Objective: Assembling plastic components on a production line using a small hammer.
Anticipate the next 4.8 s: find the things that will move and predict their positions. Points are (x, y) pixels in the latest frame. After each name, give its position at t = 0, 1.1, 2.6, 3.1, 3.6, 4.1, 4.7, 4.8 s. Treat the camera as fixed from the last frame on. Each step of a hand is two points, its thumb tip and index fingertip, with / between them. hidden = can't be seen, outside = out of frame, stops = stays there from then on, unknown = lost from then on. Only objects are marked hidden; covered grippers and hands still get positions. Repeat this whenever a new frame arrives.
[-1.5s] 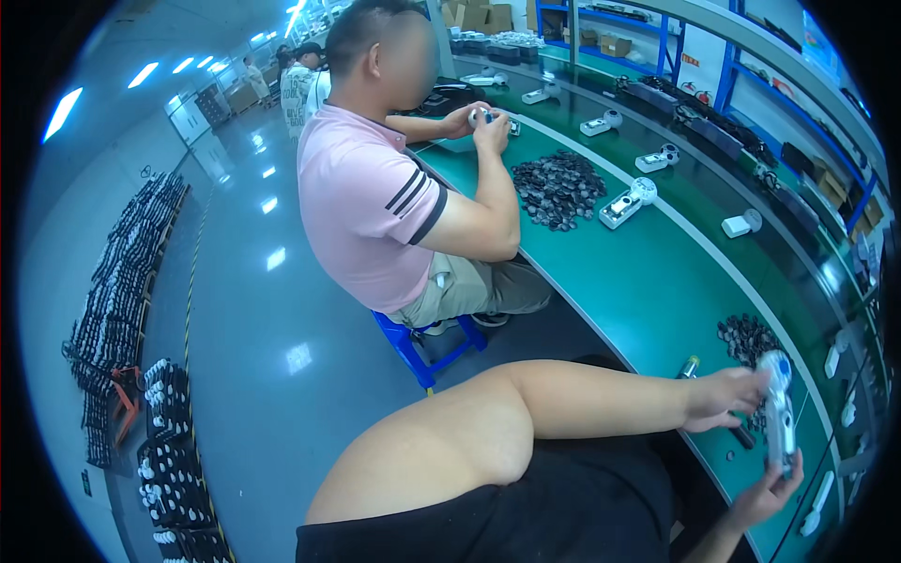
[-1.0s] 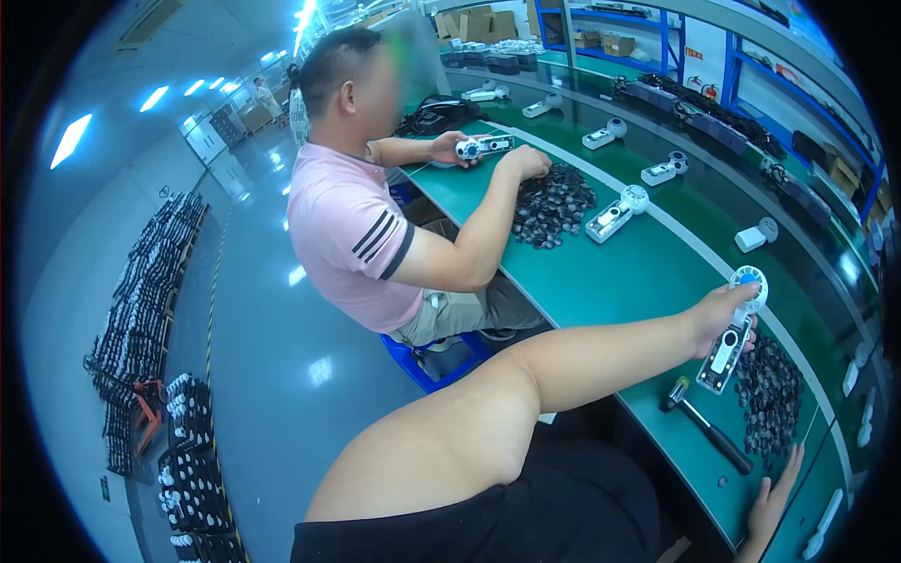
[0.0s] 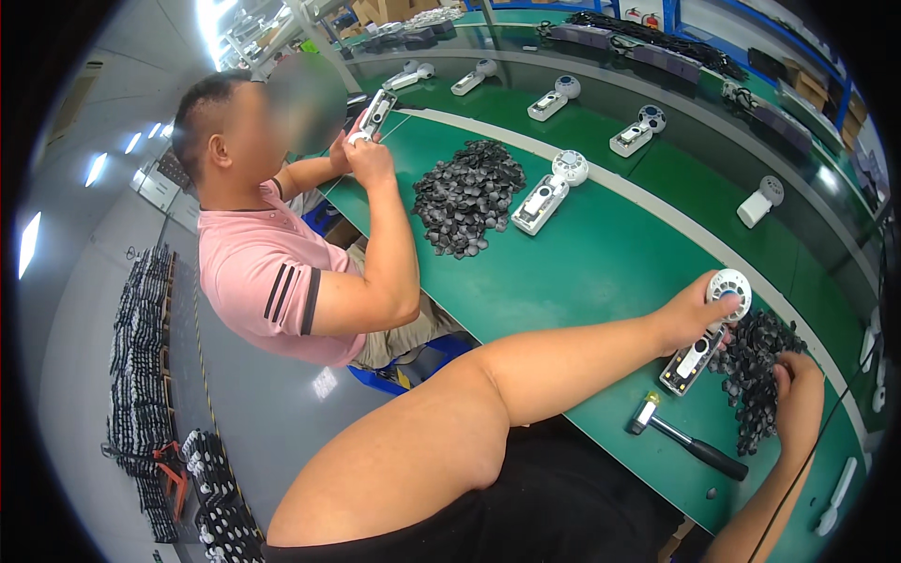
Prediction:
white handheld fan: (707, 332) (702, 338) (701, 342) (699, 353) (686, 322) (689, 331) (688, 337) (689, 323)
small hammer with black grip: (687, 441) (687, 441) (687, 441) (687, 441) (672, 444) (811, 415) (727, 398) (713, 422)
black pentagonal plastic piece: hidden hidden (761, 359) (737, 347) (717, 272) (727, 289) (728, 303) (728, 282)
left hand: (739, 301)/(735, 290) (736, 309)/(734, 293) (732, 311)/(735, 305) (739, 336)/(736, 316) (712, 258)/(721, 294) (713, 256)/(729, 299) (726, 275)/(732, 307) (726, 264)/(724, 284)
right hand: (780, 371)/(783, 364) (756, 358)/(758, 347) (762, 371)/(768, 368) (733, 352)/(739, 359) (675, 446)/(690, 432) (767, 423)/(763, 425) (719, 405)/(727, 411) (704, 425)/(717, 423)

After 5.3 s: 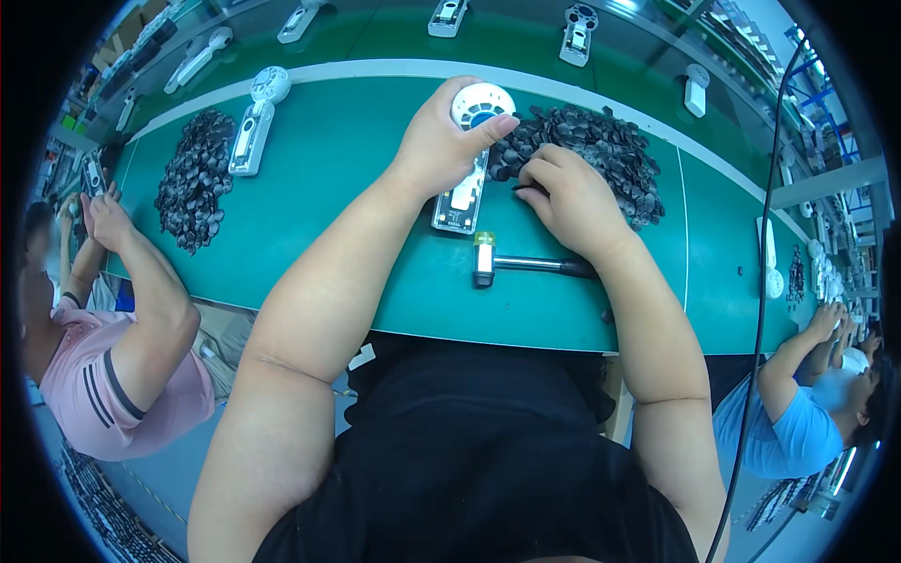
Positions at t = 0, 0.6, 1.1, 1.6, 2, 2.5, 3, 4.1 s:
white handheld fan: (469, 158) (484, 187) (487, 202) (463, 167) (471, 178) (466, 247) (502, 110) (503, 98)
small hammer with black grip: (546, 265) (546, 265) (546, 265) (581, 214) (598, 173) (576, 240) stops
black pentagonal plastic piece: hidden (546, 174) (534, 177) (485, 108) (499, 131) hidden hidden hidden
left hand: (517, 124)/(483, 94) (534, 187)/(516, 127) (541, 204)/(531, 149) (512, 134)/(490, 101) (525, 169)/(500, 116) (472, 268)/(502, 239) (509, 158)/(507, 70) (515, 118)/(513, 98)
right hand: (527, 194)/(533, 185) (561, 174)/(567, 171) (536, 181)/(549, 179) (567, 255)/(568, 240) (574, 185)/(570, 168) (544, 226)/(551, 218) (514, 191)/(518, 180) (558, 174)/(569, 162)

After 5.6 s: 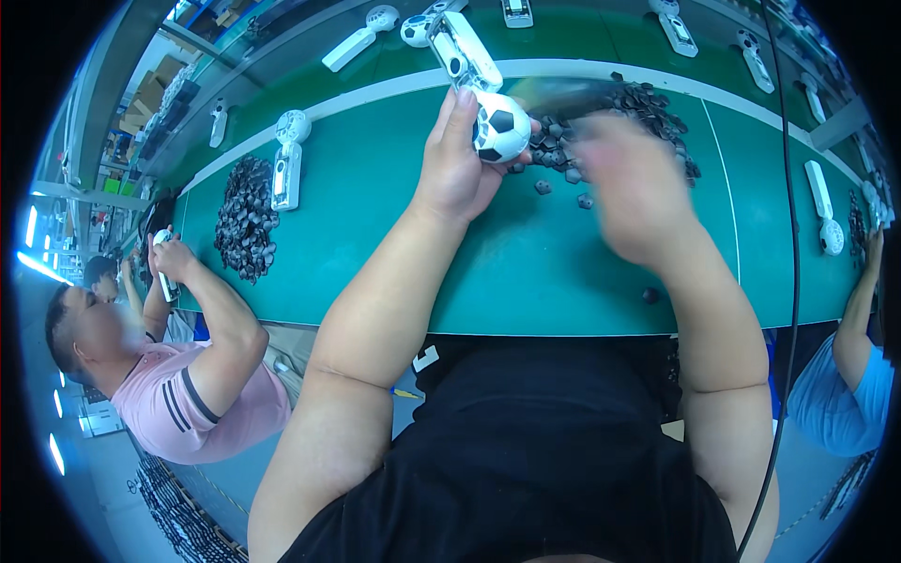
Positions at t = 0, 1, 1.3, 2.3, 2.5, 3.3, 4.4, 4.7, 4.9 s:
white handheld fan: (480, 87) (468, 80) (475, 82) (532, 99) (525, 98) (437, 80) (462, 91) (467, 89) (474, 92)
small hammer with black grip: (598, 134) (566, 235) (566, 235) (566, 235) (566, 235) (574, 133) (554, 204) (544, 241) (544, 241)
black pentagonal plastic piece: hidden hidden hidden (546, 150) (539, 144) (492, 120) (488, 128) (487, 113) (492, 117)
left hand: (458, 92)/(495, 92) (486, 100)/(473, 74) (488, 104)/(488, 85) (551, 166)/(540, 112) (546, 159)/(536, 113) (470, 98)/(470, 81) (397, 89)/(487, 85) (421, 81)/(483, 82) (436, 81)/(489, 86)
right hand: (587, 153)/(583, 152) (541, 190)/(544, 178) (553, 185)/(548, 177) (555, 146)/(565, 149) (550, 158)/(566, 156) (589, 147)/(568, 136) (554, 207)/(551, 195) (571, 192)/(585, 184) (590, 184)/(602, 176)

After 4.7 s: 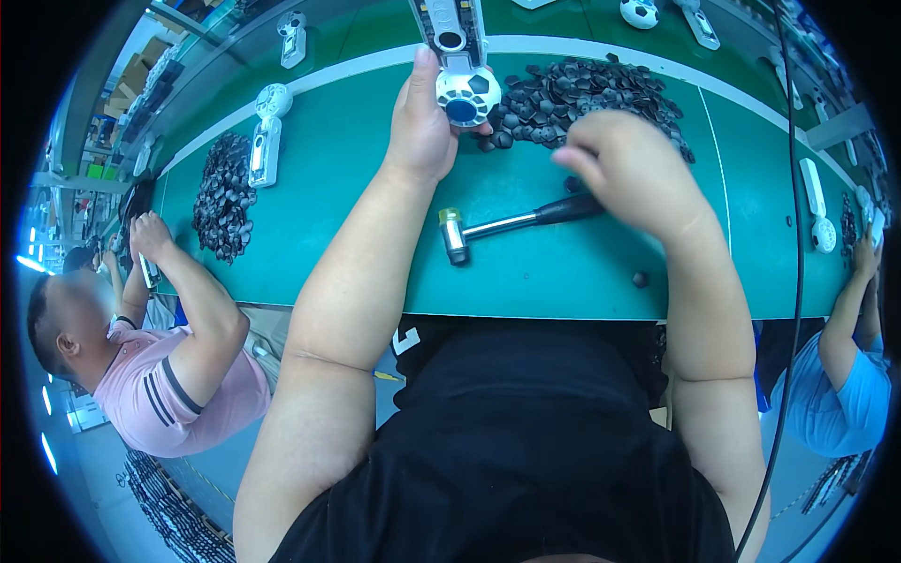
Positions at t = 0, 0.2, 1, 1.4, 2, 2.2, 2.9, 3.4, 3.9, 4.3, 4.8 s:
white handheld fan: (459, 59) (467, 63) (478, 65) (503, 72) (571, 101) (556, 121) (510, 62) (469, 36) (474, 35) (433, 33) outside
small hammer with black grip: (532, 218) (532, 218) (532, 218) (532, 218) (532, 218) (532, 218) (532, 218) (620, 89) (685, 174) (553, 166) (533, 211)
black pentagonal plastic piece: (479, 84) (484, 89) (495, 93) (512, 104) hidden hidden hidden hidden hidden hidden hidden
black pentagonal plastic piece: hidden hidden hidden hidden (525, 154) (542, 148) (492, 84) (470, 64) (473, 62) hidden hidden
left hand: (411, 48)/(476, 54) (427, 49)/(483, 58) (450, 52)/(494, 69) (478, 64)/(514, 78) (551, 153)/(532, 101) (559, 173)/(550, 121) (519, 96)/(508, 75) (503, 81)/(471, 51) (499, 82)/(460, 46) (452, 59)/(427, 44) (388, 12)/outside
right hand: (563, 169)/(578, 163) (583, 163)/(596, 156) (558, 169)/(557, 158) (549, 175)/(550, 165) (549, 161)/(554, 154) (563, 142)/(564, 134) (560, 172)/(565, 152) (610, 149)/(591, 142) (609, 163)/(587, 141) (558, 167)/(554, 157) (526, 230)/(533, 212)

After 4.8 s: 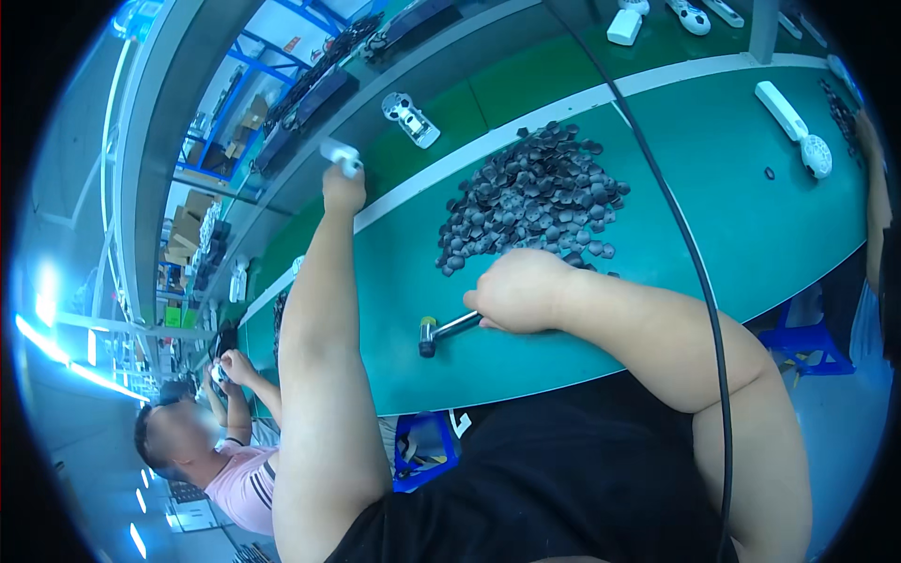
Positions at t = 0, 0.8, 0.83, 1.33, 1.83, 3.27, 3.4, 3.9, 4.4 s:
white handheld fan: (342, 158) (369, 158) stops
white handheld fan: (794, 129) (794, 129) (794, 129) (799, 137) (454, 226) (439, 294) stops
left hand: (365, 167)/(346, 158) (560, 417)/(592, 380) (563, 412)/(592, 370) (566, 384)/(575, 327) (497, 262)/(465, 201) (431, 244)/(454, 229) (422, 243)/(449, 230) stops
right hand: (493, 325)/(499, 308) (487, 308)/(479, 282) (488, 302)/(479, 274) (796, 153)/(805, 126) (473, 204)/(483, 187) (476, 251)/(464, 255) (477, 254)/(465, 259) (478, 256)/(466, 263) (473, 263)/(469, 263)

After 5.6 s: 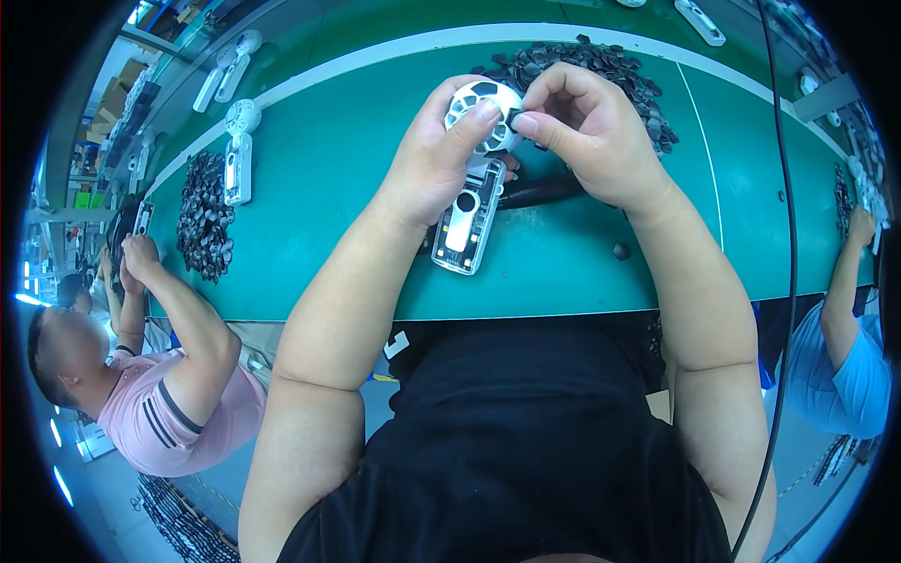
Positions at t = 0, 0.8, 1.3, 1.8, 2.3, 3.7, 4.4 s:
white handheld fan: (474, 175) (475, 176) (453, 47) (447, 35) outside outside outside
white handheld fan: hidden (810, 156) (810, 156) (810, 156) (810, 156) (490, 48) (461, 149)
black pentagonal plastic piece: (514, 121) (513, 120) hidden hidden hidden hidden (500, 95)
left hand: (497, 101)/(497, 90) (490, 96)/(487, 85) (354, 63)/(391, 59) (416, 66)/(424, 49) outside (535, 86)/(516, 45) (404, 75)/(476, 97)
right hand: (518, 127)/(528, 115) (524, 126)/(535, 115) (570, 72)/(575, 72) (530, 105)/(537, 102) (496, 141)/(509, 130) (591, 22)/(591, 28) (507, 92)/(507, 95)

